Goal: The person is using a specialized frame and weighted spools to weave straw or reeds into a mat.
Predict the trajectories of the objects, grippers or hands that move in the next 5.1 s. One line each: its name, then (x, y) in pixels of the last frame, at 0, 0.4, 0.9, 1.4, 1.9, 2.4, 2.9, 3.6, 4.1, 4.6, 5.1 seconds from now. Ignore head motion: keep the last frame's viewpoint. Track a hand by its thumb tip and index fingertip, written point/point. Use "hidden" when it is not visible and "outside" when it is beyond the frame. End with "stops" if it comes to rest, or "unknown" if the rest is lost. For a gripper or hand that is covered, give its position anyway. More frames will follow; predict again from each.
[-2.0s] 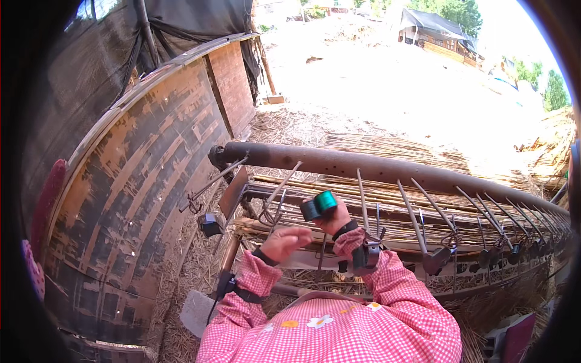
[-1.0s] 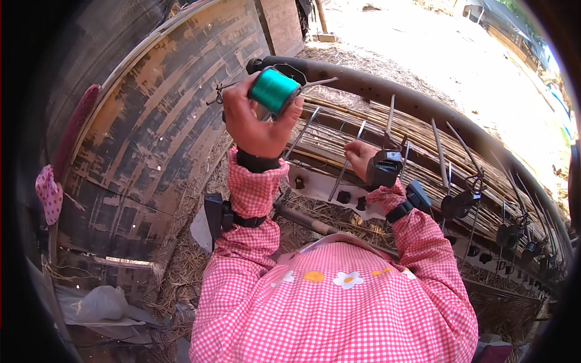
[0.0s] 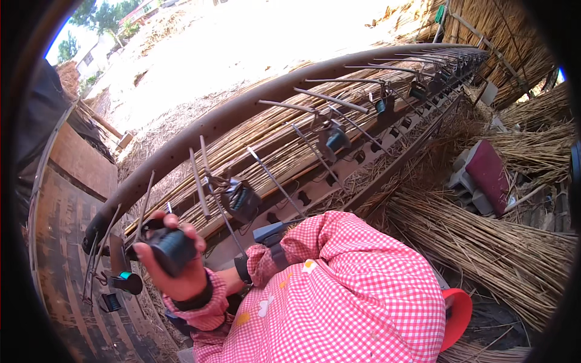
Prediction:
dark thread spool with metal bracket: (171, 250) (251, 288) (198, 247) (177, 211) (241, 302) (269, 347) (201, 198) (181, 259) (176, 265) (167, 256) (167, 256)
dark teal thread spool with metal bracket: (241, 200) (241, 200) (241, 200) (241, 200) (241, 200) (241, 200) (241, 200) (241, 200) (241, 200) (257, 190) (329, 274)
small dark weighted spool: hidden hidden hidden hidden hidden hidden hidden hidden (248, 243) (298, 260) hidden
left hand: (136, 249)/(161, 213) (187, 332)/(178, 310) (215, 256)/(218, 246) (187, 204)/(167, 196) (248, 298)/(231, 288) (212, 309)/(210, 290) (200, 237)/(199, 221) (203, 241)/(173, 241) (189, 262)/(182, 246) (251, 189)/(254, 167) (244, 252)/(242, 246)
right hand: (209, 299)/(208, 301) (224, 285)/(231, 314) (196, 209)/(191, 243) (185, 192)/(181, 207) (198, 186)/(200, 184) (253, 349)/(254, 359) (208, 178)/(197, 189) (208, 190)/(207, 187) (234, 187)/(231, 183) (274, 247)/(278, 254) (305, 251)/(297, 280)

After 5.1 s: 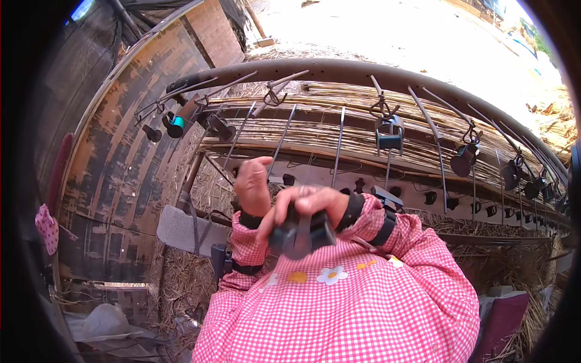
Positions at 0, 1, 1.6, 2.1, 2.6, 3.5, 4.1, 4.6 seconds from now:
dark teal thread spool with metal bracket: (304, 234) (310, 113) (299, 140) (288, 220) (291, 188) (298, 122) (240, 89) (271, 103)
left hand: (274, 170)/(279, 167) (320, 111)/(303, 97) (307, 144)/(291, 128) (296, 221)/(290, 204) (286, 198)/(281, 182) (316, 134)/(290, 105) (280, 106)/(234, 94) (302, 125)/(257, 112)
right hand: (307, 201)/(282, 216) (323, 115)/(312, 112) (312, 147)/(310, 156) (329, 114)/(331, 112) (267, 271)/(243, 265) (307, 124)/(296, 127) (339, 145)/(338, 139) (349, 157)/(349, 161)

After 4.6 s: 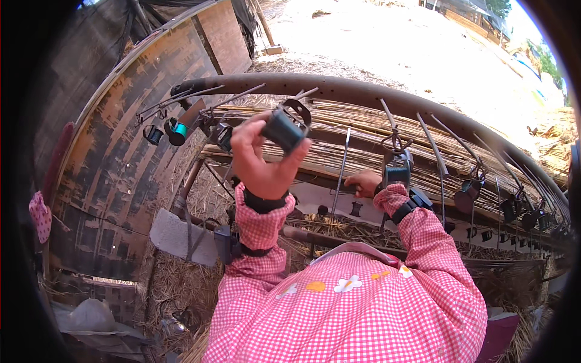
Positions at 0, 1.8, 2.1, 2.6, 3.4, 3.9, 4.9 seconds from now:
dark teal thread spool with metal bracket: (285, 127) (293, 151) stops
thinly wound teal spool with metal bracket: (396, 170) (371, 135) (360, 136) (344, 148) (319, 202) (311, 204) (320, 285)
left hand: (312, 149)/(267, 132) (352, 141)/(357, 133) (364, 137)/(351, 129) (360, 155)/(343, 137) (331, 205)/(306, 180) (320, 211)/(298, 186) (289, 309)/(263, 252)
right hand: (352, 178)/(351, 182) (388, 137)/(376, 131) (377, 141)/(370, 135) (371, 172)/(369, 177) (368, 182)/(363, 171) (364, 154)/(365, 153) (369, 222)/(337, 215)

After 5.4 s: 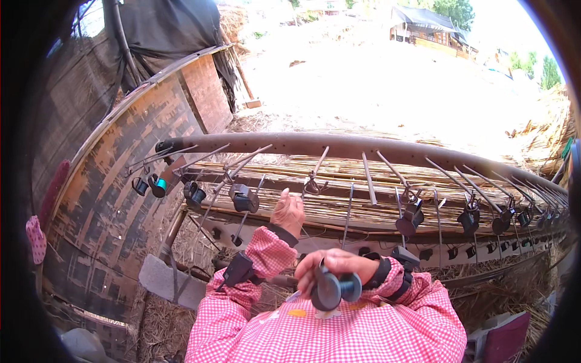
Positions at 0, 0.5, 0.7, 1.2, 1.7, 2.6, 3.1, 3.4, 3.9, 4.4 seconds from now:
thinly wound teal spool with metal bracket: (334, 289) (326, 187) (319, 193) (321, 185) (314, 221) (324, 210) stops
dark thread spool with rusty bracket: (410, 218) (410, 218) (410, 218) (410, 218) (410, 218) (442, 220) (424, 338) (395, 199) (369, 203) (327, 298)
small dark weighted spool: hidden hidden hidden hidden (361, 249) (399, 281) hidden hidden hidden hidden
left hand: (320, 223)/(315, 211) (331, 195)/(315, 167) (335, 208)/(321, 180) (328, 182)/(293, 163) (297, 223)/(318, 211) (424, 209)/(431, 222) (389, 248)/(388, 239) (376, 237)/(381, 231) (377, 211)/(365, 185) (336, 307)/(320, 281)
right hand: (333, 258)/(305, 269) (340, 180)/(328, 181) (337, 192)/(325, 202) (337, 219)/(335, 215) (355, 218)/(357, 214) (407, 257)/(387, 251) (389, 311)/(376, 341) (395, 188)/(385, 194) (377, 210)/(370, 215) (372, 202)/(373, 201)

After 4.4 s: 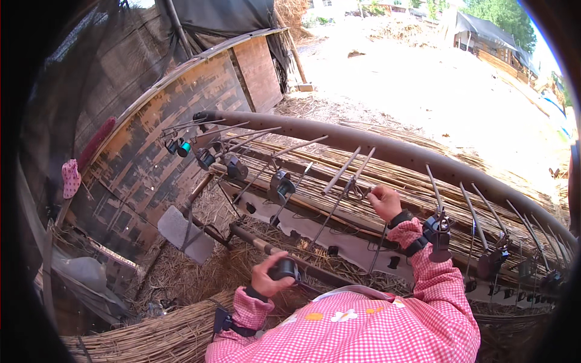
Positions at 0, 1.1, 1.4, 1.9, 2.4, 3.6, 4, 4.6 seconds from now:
dark thread spool with rusty bracket: (283, 270) (365, 184) (357, 222) (343, 225) (365, 211) stops
dark gray-green spool with metal bracket: (438, 236) (438, 236) (438, 236) (438, 236) (438, 236) (403, 270) (417, 209) (387, 253)
left hand: (297, 285)/(290, 256) (367, 193)/(356, 164) (360, 231)/(364, 207) (359, 234)/(338, 203) (395, 266)/(407, 228) (382, 253)/(378, 247) (422, 218)/(412, 182) (385, 262)/(400, 236)
right hand: (368, 199)/(371, 199) (378, 181)/(367, 179) (383, 199)/(374, 205) (410, 214)/(415, 210) (390, 251)/(387, 255) (430, 233)/(401, 243) (436, 200)/(421, 198) (417, 207)/(415, 206)

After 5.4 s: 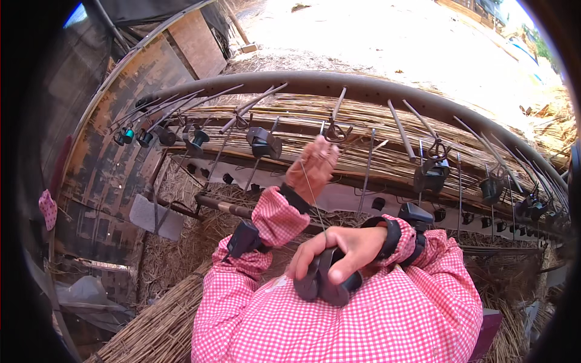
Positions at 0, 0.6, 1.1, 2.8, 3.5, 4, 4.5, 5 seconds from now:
dark gray-green spool with metal bracket: (327, 280) (340, 136) (322, 122) (348, 161) stops
small dark weighted spool: hidden hidden hidden hidden hidden (372, 203) (347, 241) (407, 244)
left hand: (328, 175)/(330, 162) (356, 148)/(337, 111) (350, 143)/(308, 108) (334, 133)/(344, 138) (343, 124)/(340, 123) (342, 176)/(344, 177) (325, 185)/(332, 172) (331, 204)/(334, 197)
right hand: (333, 266)/(305, 267) (353, 137)/(339, 139) (363, 158)/(363, 156) (362, 177)/(360, 176) (369, 170)/(378, 158) (369, 186)/(368, 191) (354, 218)/(344, 222) (393, 221)/(391, 233)

